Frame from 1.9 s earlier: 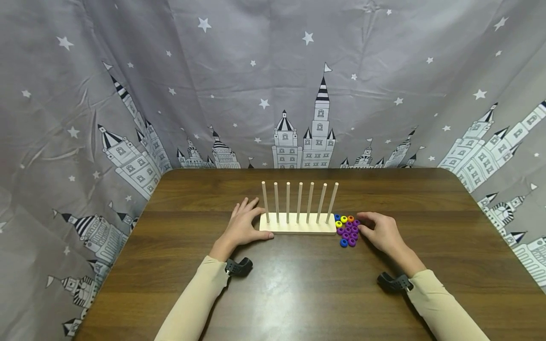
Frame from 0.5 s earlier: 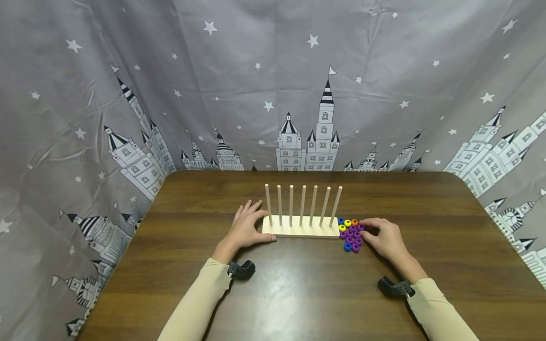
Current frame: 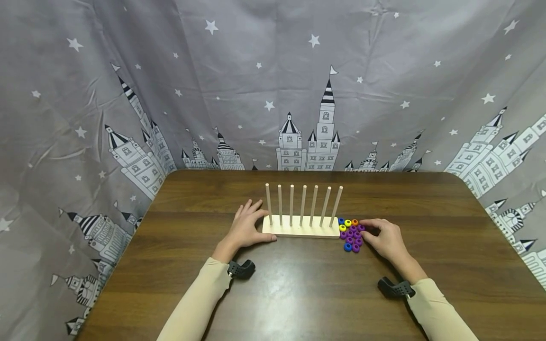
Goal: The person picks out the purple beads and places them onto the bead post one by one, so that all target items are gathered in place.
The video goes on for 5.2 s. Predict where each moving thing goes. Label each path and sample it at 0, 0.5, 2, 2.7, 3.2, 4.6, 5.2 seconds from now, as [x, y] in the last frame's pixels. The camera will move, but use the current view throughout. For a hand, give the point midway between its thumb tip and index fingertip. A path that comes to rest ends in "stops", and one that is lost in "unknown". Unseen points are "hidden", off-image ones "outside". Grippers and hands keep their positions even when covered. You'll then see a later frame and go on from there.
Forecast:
purple bead: [362, 228] [363, 227] [358, 210] [354, 186] [341, 173] [281, 173] [270, 177]
right hand: [350, 227] [351, 226] [346, 211] [341, 187] [329, 176] [270, 175] [260, 179]

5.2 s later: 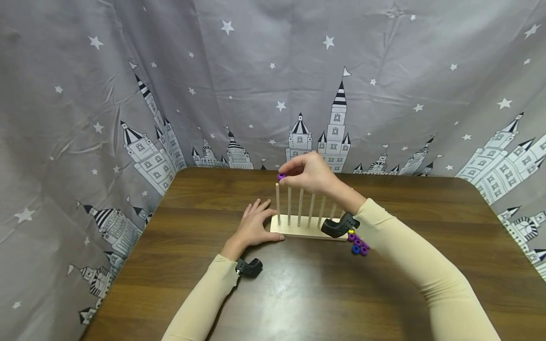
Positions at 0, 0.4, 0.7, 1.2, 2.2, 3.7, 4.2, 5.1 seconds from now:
purple bead: [281, 176] [278, 176] [277, 179] [277, 182] [277, 185] [277, 186] [277, 189] [279, 221]

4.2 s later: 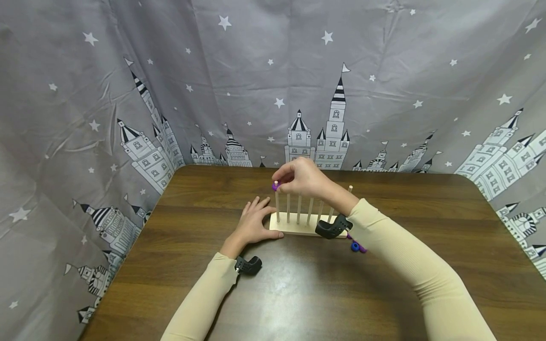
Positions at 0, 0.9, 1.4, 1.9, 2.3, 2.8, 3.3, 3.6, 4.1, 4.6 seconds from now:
purple bead: [276, 187] [278, 219] stops
right hand: [266, 186] [266, 183] [278, 172] [319, 165] [349, 174] [361, 197] [364, 222] [362, 235] [357, 245] [353, 246]

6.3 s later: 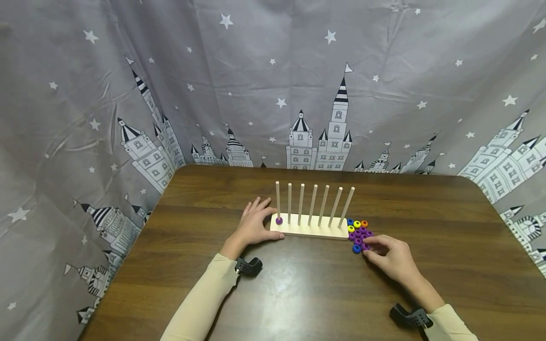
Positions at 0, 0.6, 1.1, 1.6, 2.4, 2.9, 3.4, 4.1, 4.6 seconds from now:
purple bead: [365, 247] [366, 246] [366, 246] [366, 246] [371, 237] [371, 223] [373, 199] [351, 168] [327, 166]
right hand: [354, 247] [354, 245] [354, 246] [355, 246] [358, 237] [358, 223] [361, 200] [339, 168] [316, 166]

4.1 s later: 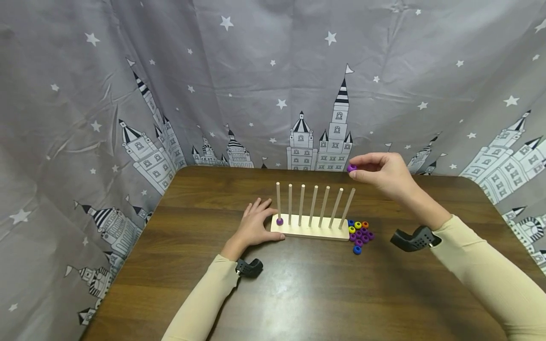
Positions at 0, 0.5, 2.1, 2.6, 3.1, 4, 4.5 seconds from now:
purple bead: [352, 169] [328, 167] [287, 172] [278, 176] [277, 179] [278, 184] [278, 185]
right hand: [340, 169] [317, 167] [276, 174] [267, 178] [267, 181] [267, 186] [268, 186]

